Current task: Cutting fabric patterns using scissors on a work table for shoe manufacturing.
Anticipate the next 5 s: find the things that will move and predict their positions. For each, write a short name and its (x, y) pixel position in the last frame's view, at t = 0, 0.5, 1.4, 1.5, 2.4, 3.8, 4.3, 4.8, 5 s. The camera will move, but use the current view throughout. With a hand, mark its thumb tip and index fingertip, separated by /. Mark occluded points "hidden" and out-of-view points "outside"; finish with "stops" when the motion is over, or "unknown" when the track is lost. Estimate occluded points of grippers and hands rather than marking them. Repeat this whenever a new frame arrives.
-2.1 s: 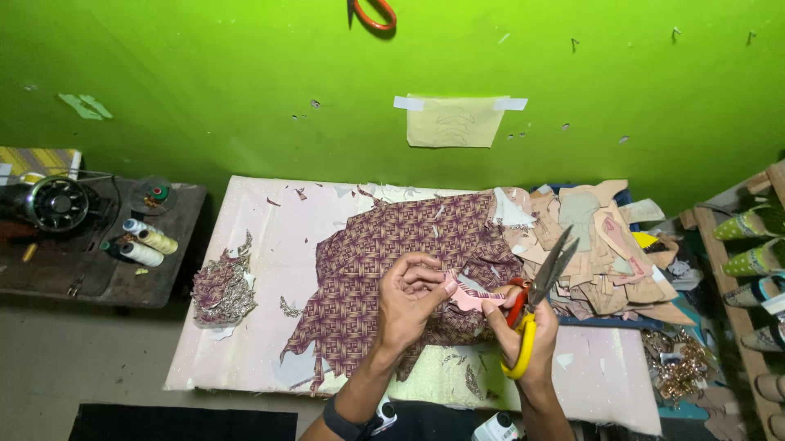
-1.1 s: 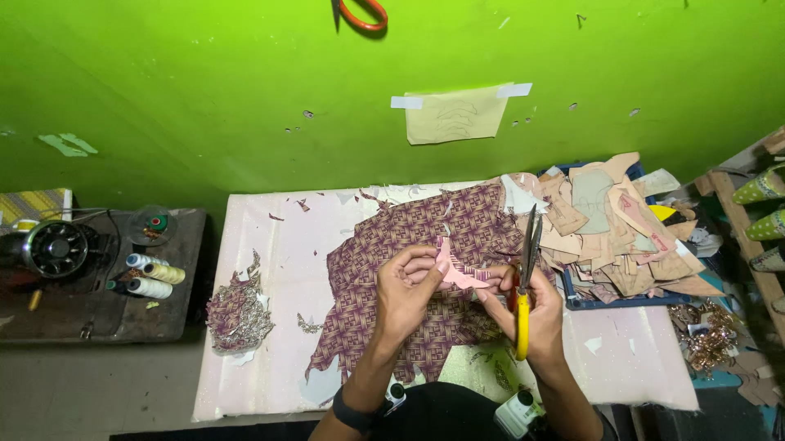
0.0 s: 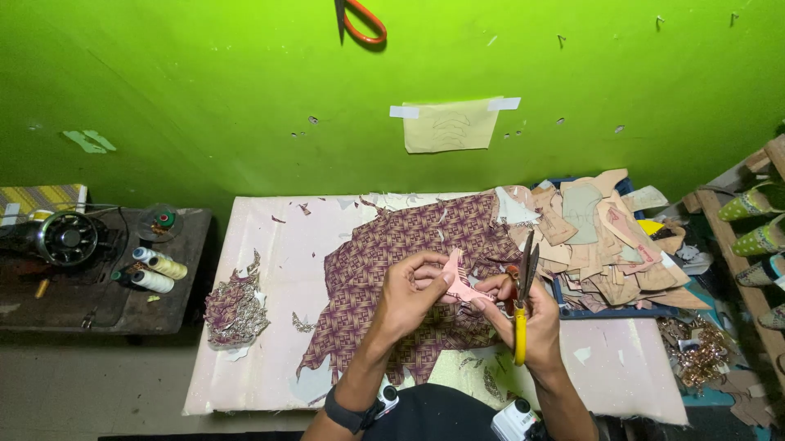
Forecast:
scissors with red and yellow handles: (520, 300) (522, 289) (524, 288) (525, 286) (513, 268) (520, 269) (525, 289) stops
small purple patterned fabric cutout: (459, 295) (469, 279) (465, 271) (464, 270) stops
left hand: (449, 277)/(452, 261) (462, 288)/(454, 262) (455, 281)/(450, 255) (457, 284)/(450, 255) (453, 281)/(449, 260) stops
right hand: (479, 303)/(501, 297) (483, 294)/(504, 290) (483, 297)/(502, 293) (484, 298)/(504, 291) (478, 287)/(493, 279) (477, 282)/(495, 276) (478, 306)/(495, 290) (479, 298)/(499, 288) (476, 296)/(499, 284)

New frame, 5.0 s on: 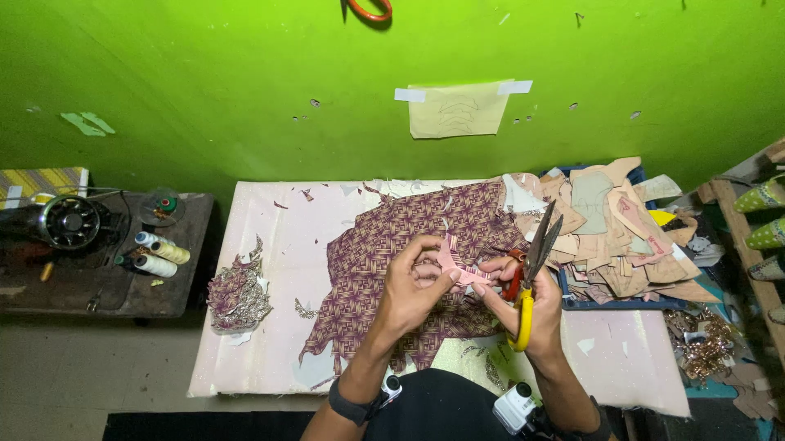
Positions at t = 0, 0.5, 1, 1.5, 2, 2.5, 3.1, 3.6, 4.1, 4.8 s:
scissors with red and yellow handles: (529, 279) (522, 282) (524, 294) (530, 265) (515, 266) (523, 270) (514, 268) (518, 270) (519, 268) (523, 295)
small pink pattern template: (457, 269) (455, 271) (461, 272) (461, 269) (452, 264) (454, 266) (457, 280) (457, 278) (457, 269) (441, 258)
left hand: (454, 272)/(448, 245) (458, 281)/(455, 252) (461, 277)/(456, 250) (462, 284)/(451, 249) (453, 277)/(441, 246) (451, 274)/(446, 249) (448, 271)/(444, 262) (446, 266)/(443, 257) (456, 273)/(450, 246) (440, 267)/(438, 231)
right hand: (480, 289)/(505, 277) (482, 293)/(499, 287) (486, 290)/(510, 281) (486, 275)/(504, 273) (478, 270)/(497, 268) (480, 281)/(501, 276) (480, 286)/(497, 281) (480, 283)/(500, 278) (481, 283)/(499, 278) (501, 303)/(511, 307)

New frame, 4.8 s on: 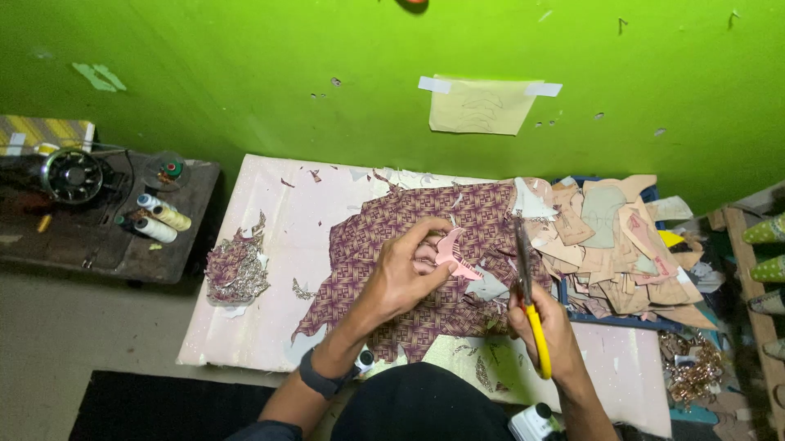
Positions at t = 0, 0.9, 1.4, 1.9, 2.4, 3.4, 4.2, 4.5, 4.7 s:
scissors with red and yellow handles: (529, 300) (497, 329) (496, 327) (496, 325) stops
small pink pattern template: (451, 255) (457, 258) (454, 257) (456, 257) (455, 255) (458, 255) (466, 258) (472, 269) (476, 273)
small purple patterned fabric cutout: (461, 261) (467, 256) (464, 255) (465, 256) (465, 254) (467, 250) (477, 235) (485, 243) (489, 246)
left hand: (449, 263)/(451, 227) (456, 267)/(475, 232) (454, 265)/(472, 232) (454, 269)/(475, 233) (455, 267)/(473, 233) (456, 266)/(474, 223) (461, 261)/(458, 212) (465, 265)/(457, 227) (469, 274)/(461, 241)
right hand: (506, 306)/(515, 310) (494, 348)/(491, 341) (492, 346)/(492, 337) (487, 345)/(494, 335) (489, 344)/(497, 335) (489, 351)/(503, 346) (485, 351)/(504, 340) (485, 350)/(505, 335) (485, 351)/(505, 329)

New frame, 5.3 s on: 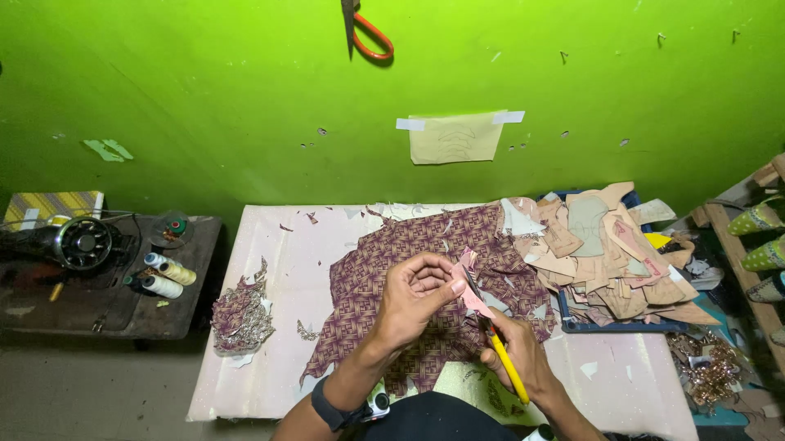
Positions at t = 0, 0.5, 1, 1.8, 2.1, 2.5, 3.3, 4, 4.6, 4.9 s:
scissors with red and yellow handles: (491, 327) (491, 321) (497, 319) (505, 318) (501, 313) (500, 313) (504, 316) (512, 339) (494, 358) (490, 367)
small pink pattern template: (467, 288) (473, 286) (484, 286) (499, 293) (498, 290) (495, 290) (499, 290) (439, 297) (441, 341) (443, 387)
small purple patterned fabric cutout: (469, 260) (471, 258) (489, 279) (508, 285) (507, 283) (504, 283) (508, 284) (442, 293) (442, 332) (442, 380)
left hand: (462, 287)/(457, 272) (467, 286)/(464, 271) (480, 284)/(478, 273) (493, 293)/(490, 265) (492, 288)/(488, 260) (489, 291)/(483, 260) (493, 289)/(491, 259) (433, 300)/(429, 283) (442, 348)/(430, 322) (445, 395)/(436, 383)
right hand: (481, 352)/(484, 332) (485, 348)/(487, 329) (493, 339)/(494, 339) (504, 335)/(490, 329) (500, 334)/(490, 328) (497, 331)/(488, 329) (505, 337)/(490, 334) (509, 353)/(524, 341) (512, 359)/(506, 352) (514, 360)/(514, 361)

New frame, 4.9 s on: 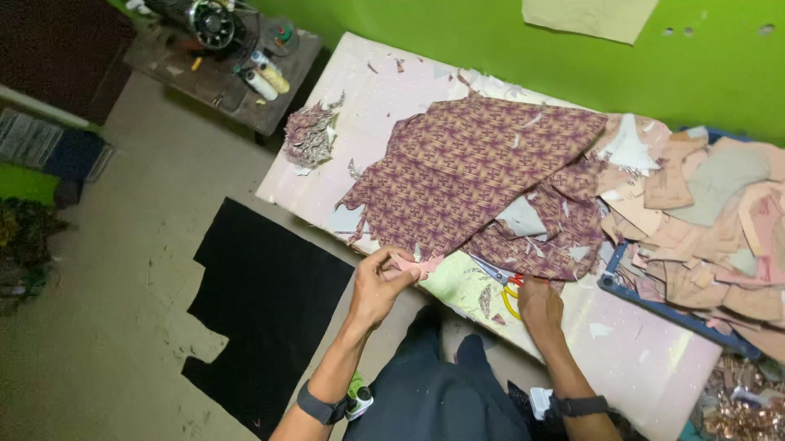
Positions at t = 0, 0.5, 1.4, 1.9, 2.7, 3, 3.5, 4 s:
small pink pattern template: (417, 266) (348, 302) (259, 258) (248, 193) (291, 141) (299, 136) (303, 129) (282, 124)
small purple patterned fabric cutout: (420, 260) (342, 297) (216, 272) (233, 196) (285, 138) (295, 123) (282, 109) hidden
left hand: (415, 272)/(413, 260) (344, 307)/(342, 300) (209, 278)/(207, 266) (229, 195)/(232, 192) (282, 137)/(283, 137) (294, 125)/(293, 124) (277, 107)/(280, 100) (278, 127)/(285, 128)
right hand: (529, 287)/(530, 288) (365, 295)/(365, 288) (256, 240)/(251, 238) (241, 184)/(237, 188) (288, 137)/(291, 145) (298, 126)/(303, 133) (302, 123)/(312, 127) (279, 127)/(289, 122)

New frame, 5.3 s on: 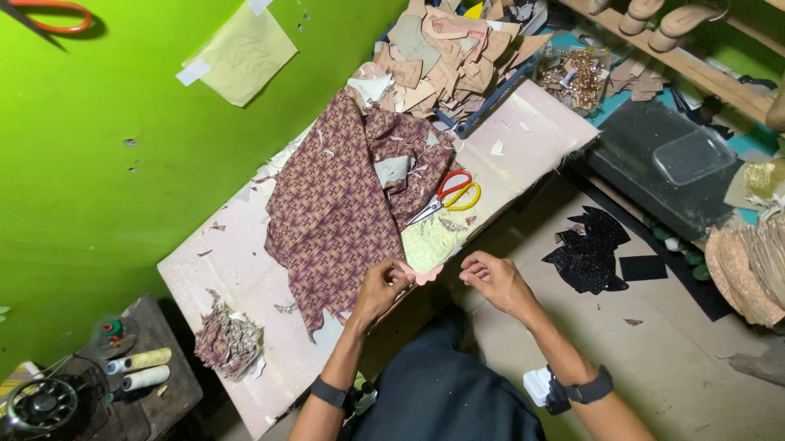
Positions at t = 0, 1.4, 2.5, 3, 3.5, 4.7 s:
scissors with red and yellow handles: (443, 200) (458, 195) (364, 232) (358, 224) (351, 225) (336, 206)
small pink pattern template: (422, 276) (417, 226) (364, 266) (350, 255) (347, 255) (335, 240)
large purple patterned fabric: (343, 196) (343, 196) (343, 196) (356, 195) (363, 193) (345, 194)
left hand: (410, 278)/(408, 273) (414, 229)/(410, 232) (364, 274)/(362, 272) (357, 302)/(328, 310) (347, 295)/(349, 295) (325, 266)/(325, 262)
right hand: (464, 277)/(466, 270) (477, 181)/(468, 178) (366, 253)/(365, 238) (357, 244)/(359, 229) (354, 243)/(356, 231) (343, 222)/(337, 211)

